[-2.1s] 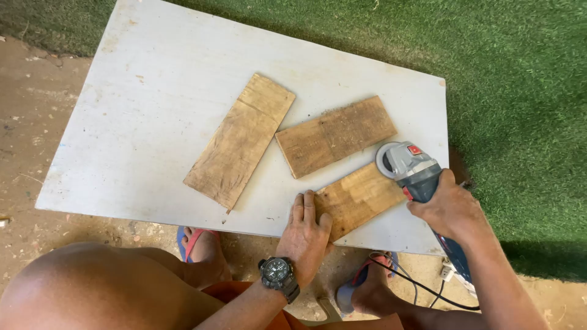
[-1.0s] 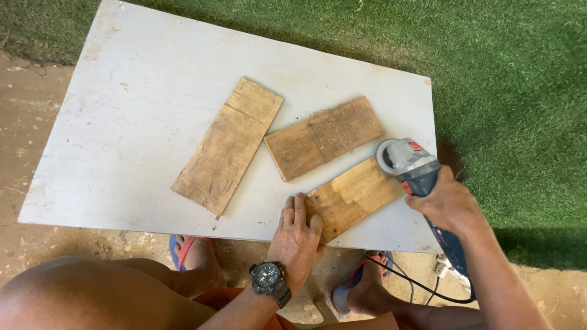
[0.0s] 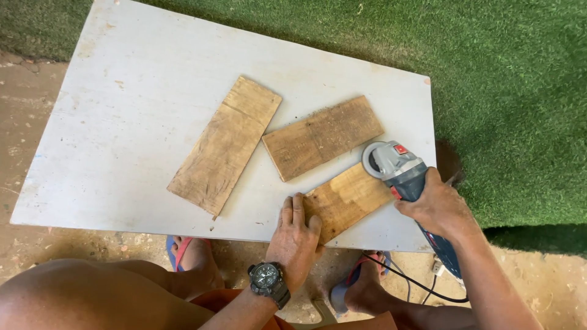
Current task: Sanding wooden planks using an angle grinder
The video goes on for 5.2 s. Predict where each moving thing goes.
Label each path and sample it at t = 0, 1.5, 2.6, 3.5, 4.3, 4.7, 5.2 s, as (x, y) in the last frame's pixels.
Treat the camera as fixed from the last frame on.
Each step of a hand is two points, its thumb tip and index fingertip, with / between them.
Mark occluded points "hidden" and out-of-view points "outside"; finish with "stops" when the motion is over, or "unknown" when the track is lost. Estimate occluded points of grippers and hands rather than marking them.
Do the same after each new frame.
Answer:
blue and grey angle grinder: (413, 186) (422, 203) (423, 214) (447, 197) (447, 215) (409, 228) (401, 227)
right hand: (396, 204)/(422, 186) (403, 224)/(425, 193) (405, 234)/(426, 204) (427, 212)/(453, 189) (428, 234)/(454, 205) (393, 245)/(416, 219) (383, 248)/(406, 218)

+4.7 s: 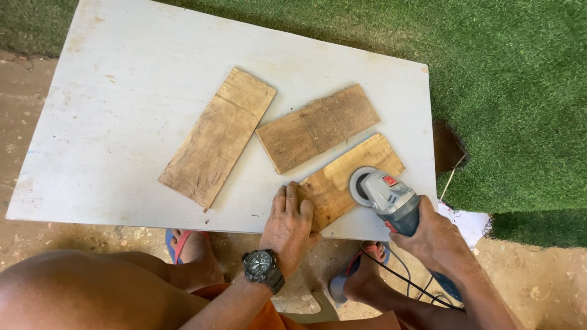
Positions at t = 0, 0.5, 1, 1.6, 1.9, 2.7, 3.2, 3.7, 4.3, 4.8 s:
blue and grey angle grinder: (405, 218) (396, 217) (404, 227) (440, 201) (430, 205) (448, 191) (431, 198) (476, 197) (502, 195) (462, 197)
knotty wooden plank: (349, 182) (347, 181) (346, 180) (343, 182) (343, 181) (344, 180) (332, 191) (371, 231) (371, 228) (336, 203)
left hand: (318, 238)/(304, 209) (317, 239)/(303, 211) (317, 236)/(303, 209) (316, 236)/(303, 213) (315, 235)/(303, 213) (315, 236)/(301, 212) (315, 259)/(296, 223) (309, 235)/(347, 220) (361, 261)/(388, 208) (296, 251)/(293, 185)
right hand: (388, 235)/(412, 209) (378, 238)/(401, 208) (384, 240)/(410, 216) (419, 216)/(446, 192) (410, 223)/(435, 193) (427, 208)/(451, 194) (412, 215)/(436, 199) (450, 211)/(476, 184) (477, 204)/(497, 186) (437, 213)/(463, 191)

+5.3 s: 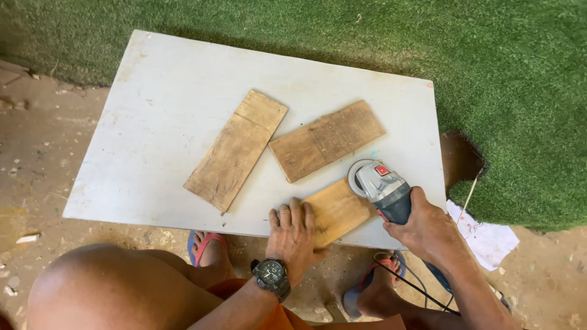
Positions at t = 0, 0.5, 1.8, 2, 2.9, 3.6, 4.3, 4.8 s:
blue and grey angle grinder: (398, 209) (411, 194) (420, 190) (415, 195) (407, 202) (433, 197) (413, 211) (427, 210)
left hand: (329, 255)/(304, 203) (321, 257)/(309, 211) (323, 260)/(310, 216) (321, 260)/(309, 216) (321, 260)/(308, 216) (322, 260)/(308, 219) stops
right hand: (385, 226)/(410, 207) (394, 210)/(424, 196) (401, 205)/(425, 182) (398, 213)/(421, 191) (390, 223)/(413, 202) (415, 214)/(439, 191) (395, 233)/(417, 204) (409, 227)/(434, 206)

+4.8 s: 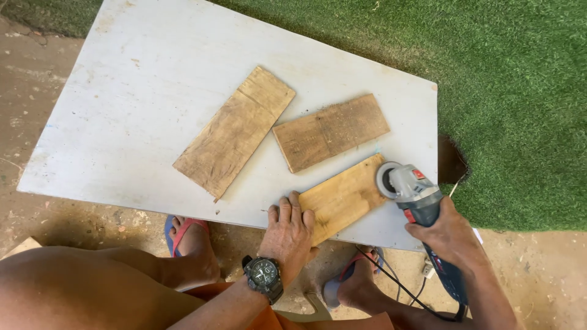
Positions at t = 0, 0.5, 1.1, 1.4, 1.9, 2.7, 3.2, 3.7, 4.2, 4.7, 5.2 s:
blue and grey angle grinder: (425, 212) (401, 226) (406, 223) (433, 202) (405, 219) (426, 220) (416, 226) (426, 221) (433, 215) (438, 210) (427, 186)
right hand: (407, 227)/(430, 208) (383, 245)/(404, 214) (391, 239)/(412, 216) (412, 219)/(436, 190) (388, 237)/(409, 214) (407, 239)/(427, 203) (400, 242)/(421, 220) (408, 240)/(428, 213) (413, 235)/(435, 198) (419, 226)/(441, 197) (409, 203)/(430, 180)

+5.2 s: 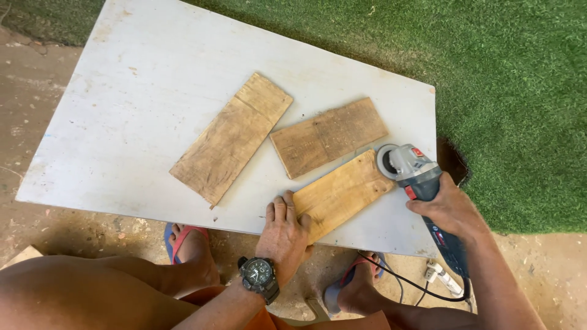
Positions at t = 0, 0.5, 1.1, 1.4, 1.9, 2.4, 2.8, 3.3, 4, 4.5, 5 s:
blue and grey angle grinder: (426, 188) (420, 184) (453, 194) (394, 211) (401, 191) (389, 197) (438, 200) (466, 220) (417, 224) (417, 211) (428, 205)
knotty wooden plank: (340, 196) (340, 196) (339, 195) (335, 196) (333, 201) (331, 198) (343, 194) (342, 187) (349, 203) (351, 194) (354, 170)
left hand: (309, 249)/(298, 221) (310, 250)/(297, 220) (309, 248)/(298, 219) (310, 259)/(293, 222) (302, 246)/(294, 223) (302, 248)/(292, 224) (307, 254)/(308, 211) (320, 225)/(325, 220) (326, 262)/(306, 200) (319, 246)/(302, 186) (353, 230)/(314, 176)
right hand: (408, 205)/(428, 182) (401, 202)/(422, 174) (429, 207)/(453, 186) (376, 234)/(396, 205) (384, 208)/(409, 189) (370, 217)/(390, 189) (416, 216)/(435, 196) (438, 230)/(458, 204) (400, 240)/(428, 229) (400, 228)/(423, 210) (407, 223)/(435, 213)

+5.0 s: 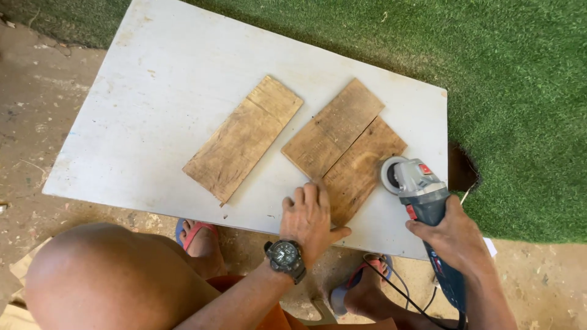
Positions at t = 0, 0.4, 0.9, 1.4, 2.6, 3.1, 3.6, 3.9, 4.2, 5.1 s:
blue and grey angle grinder: (429, 208) (447, 211) (413, 218) (424, 201) (399, 200) (400, 203) (428, 183) (420, 190) (434, 183) (418, 180)
knotty wooden plank: (357, 171) (359, 164) (361, 201) (360, 202) (350, 198) (353, 197) (357, 199) (356, 199) (358, 196) (353, 199)
dark brown wooden plank: (333, 129) (333, 119) (333, 114) stops
left hand: (354, 231)/(317, 177) (346, 218)/(331, 174) (330, 252)/(322, 198) (335, 253)/(322, 205) (324, 225)/(320, 228) (326, 223)/(320, 225) (327, 235)/(320, 226) (327, 232)/(318, 226) (333, 250)/(318, 224) (326, 249)/(316, 220)
right hand: (408, 225)/(437, 216) (422, 223)/(448, 213) (393, 236)/(421, 221) (407, 218)/(433, 200) (381, 221)/(402, 190) (382, 222)/(406, 201) (407, 198)/(433, 177) (401, 209)/(424, 184) (412, 197)/(437, 179) (398, 199)/(420, 173)

